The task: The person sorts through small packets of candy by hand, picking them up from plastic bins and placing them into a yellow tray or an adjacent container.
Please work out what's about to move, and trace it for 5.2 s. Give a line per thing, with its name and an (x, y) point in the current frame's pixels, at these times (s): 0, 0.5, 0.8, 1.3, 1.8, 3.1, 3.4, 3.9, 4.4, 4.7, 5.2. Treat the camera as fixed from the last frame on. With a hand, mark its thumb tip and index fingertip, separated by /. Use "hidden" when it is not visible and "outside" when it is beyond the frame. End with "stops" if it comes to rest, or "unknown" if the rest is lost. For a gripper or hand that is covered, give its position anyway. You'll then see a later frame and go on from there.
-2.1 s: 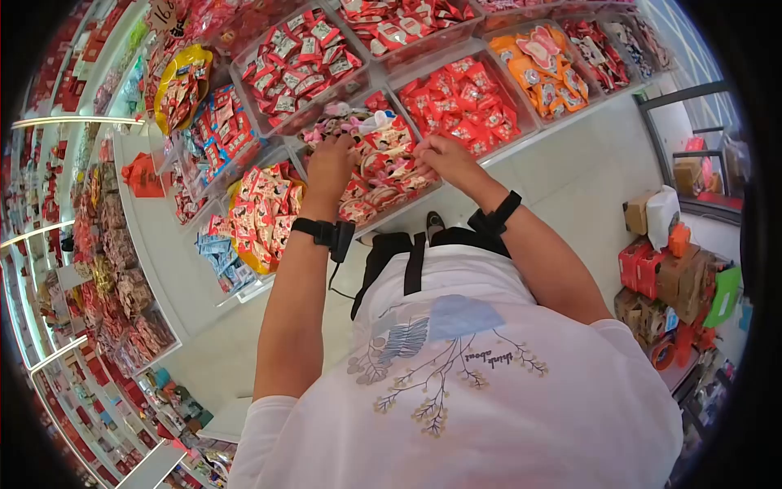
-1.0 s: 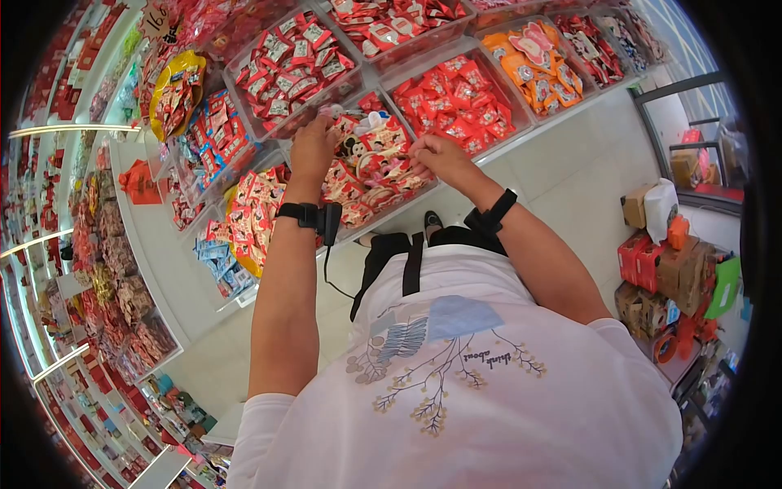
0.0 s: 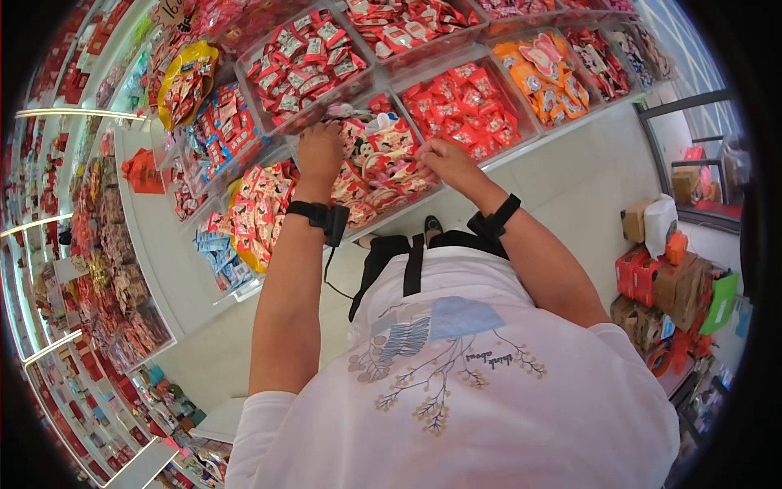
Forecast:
red and cream candy packet: hidden hidden (261, 181) (271, 176) (361, 189) (349, 139) stops
left hand: (339, 138)/(335, 127) (255, 200)/(248, 196) (249, 187)/(243, 191) (247, 178)/(246, 183) (342, 168)/(338, 170) (336, 152)/(333, 139) (331, 155)/(327, 141) (336, 158)/(334, 145) (347, 160)/(337, 146) (340, 156)/(328, 147) (272, 207)/(256, 207)
right hand: (423, 155)/(418, 158) (419, 154)/(416, 158) (403, 155)/(399, 160) (396, 167)/(391, 168) (364, 176)/(364, 175) (418, 152)/(415, 157) stops

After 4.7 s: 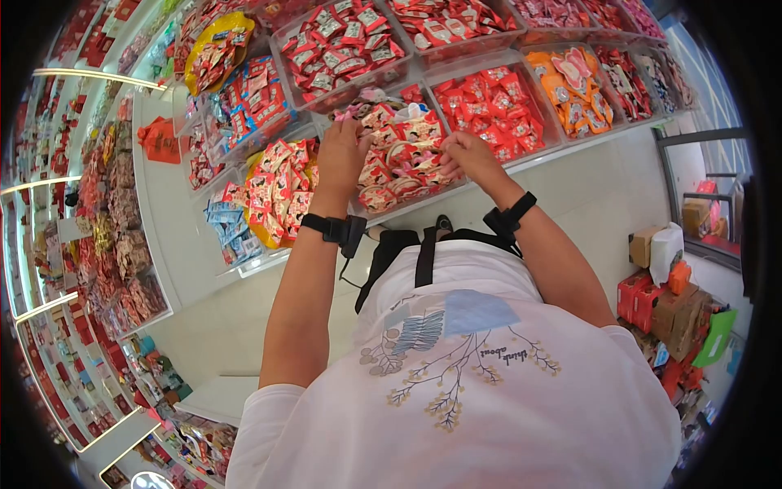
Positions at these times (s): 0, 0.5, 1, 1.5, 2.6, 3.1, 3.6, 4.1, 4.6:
red and cream candy packet: hidden hidden (285, 178) (355, 179) (379, 126) (382, 123) stops
left hand: (369, 138)/(359, 128) (292, 182)/(276, 180) (287, 182)/(278, 184) (338, 186)/(334, 179) (361, 125)/(358, 120) (371, 140)/(365, 137) stops
right hand: (447, 146)/(443, 150) (447, 145)/(443, 149) (440, 139)/(435, 145) (379, 141)/(371, 159) (402, 120)/(398, 116) (406, 130)/(406, 126) (402, 134)/(401, 129) (411, 130)/(410, 130) (417, 138)/(416, 140)

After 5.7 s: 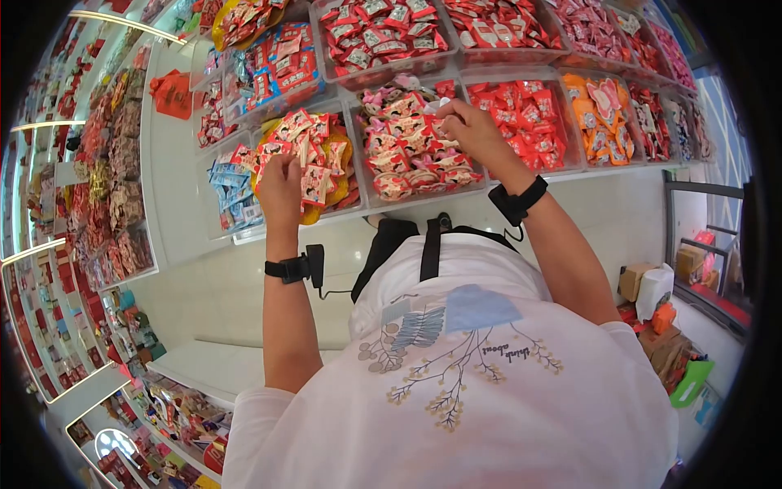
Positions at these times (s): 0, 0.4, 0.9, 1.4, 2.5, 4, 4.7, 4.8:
red and cream candy packet: hidden (297, 180) (300, 177) (407, 131) (422, 131) (418, 131) hidden hidden
red and cream candy packet: hidden hidden hidden hidden hidden (297, 151) (396, 145) (405, 152)
left hand: (300, 162)/(292, 161) (320, 189)/(300, 181) (311, 184)/(301, 184) (382, 139)/(380, 128) (403, 146)/(406, 138) (299, 164)/(290, 156) (393, 144)/(394, 137) (403, 143)/(407, 139)
right hand: (448, 120)/(441, 118) (448, 128)/(441, 126) (458, 129)/(452, 127) (449, 134)/(444, 131) (442, 138)/(436, 133) (457, 132)/(452, 130) (409, 158)/(406, 147) (409, 163)/(406, 148)

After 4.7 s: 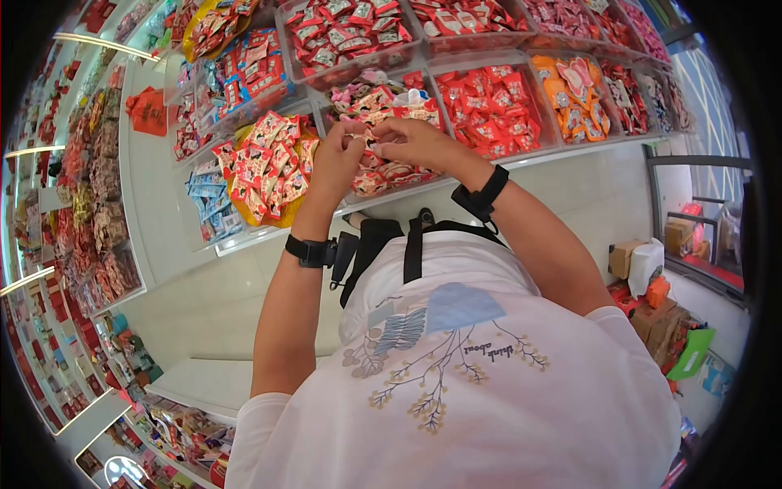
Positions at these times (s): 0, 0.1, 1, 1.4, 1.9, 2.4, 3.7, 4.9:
red and cream candy packet: (365, 138) (375, 144) (390, 136) (393, 136) (380, 126) (383, 135) stops
left hand: (362, 137)/(363, 130) (372, 135)/(376, 132) (377, 139)/(376, 132) (392, 144)/(384, 137) (372, 137)/(370, 132) (372, 153)/(364, 150) (364, 156)/(361, 144) (364, 153)/(362, 143)
right hand: (379, 149)/(376, 140) (379, 155)/(376, 141) (401, 135)/(401, 142) (401, 142)/(408, 149) (398, 129)/(401, 132) (406, 142)/(407, 137) (415, 136)/(407, 129) (412, 135)/(405, 128)

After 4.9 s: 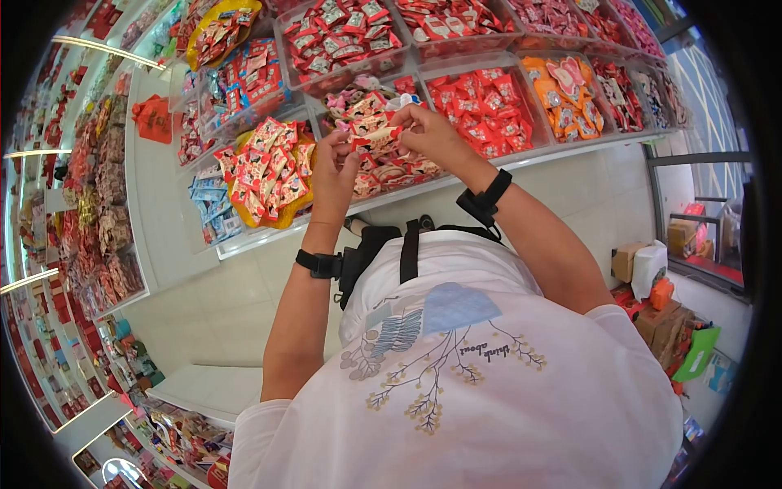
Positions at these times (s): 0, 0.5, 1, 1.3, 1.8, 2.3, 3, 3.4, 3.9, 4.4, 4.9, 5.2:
red and cream candy packet: hidden hidden hidden hidden hidden hidden hidden hidden hidden (249, 162) (250, 158) (300, 150)
left hand: (355, 154)/(353, 144) (347, 157)/(349, 151) (346, 156)/(342, 149) (356, 156)/(356, 161) (357, 157)/(355, 163) (339, 171)/(337, 173) (349, 175)/(348, 175) (360, 169)/(354, 163) (283, 168)/(276, 162) (260, 174)/(243, 165) (250, 166)/(243, 161) (279, 154)/(280, 150)
right hand: (401, 135)/(395, 129) (401, 141)/(396, 137) (396, 142)/(391, 136) (394, 134)/(394, 130) (389, 134)/(389, 133) (407, 130)/(408, 127) (404, 140)/(406, 135) (402, 140)/(400, 134) (399, 130)/(401, 127) (410, 126)/(411, 125) (408, 127)/(409, 128) (376, 135)/(375, 134)

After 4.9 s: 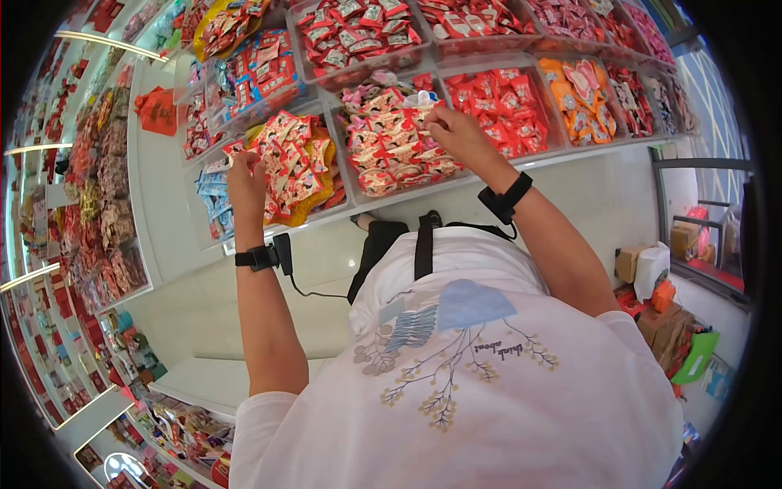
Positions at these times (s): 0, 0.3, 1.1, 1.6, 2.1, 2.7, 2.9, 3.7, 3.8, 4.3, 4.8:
red and cream candy packet: (262, 153) (317, 147) (396, 152) (395, 155) (400, 166) (397, 148) (404, 157) stops
left hand: (262, 161)/(254, 156) (296, 151)/(296, 147) (383, 152)/(381, 142) (376, 156)/(375, 159) (383, 169)/(382, 171) (377, 153)/(373, 155) (384, 164)/(380, 162) (387, 169)/(384, 164) (387, 168)/(384, 163) (391, 165)/(385, 159) (389, 162)/(384, 156)
right hand: (429, 127)/(429, 127) (398, 134)/(396, 132) (401, 154)/(401, 150) (415, 142)/(414, 142) (423, 157)/(422, 154) (422, 139)/(423, 134) (426, 146)/(427, 144) stops

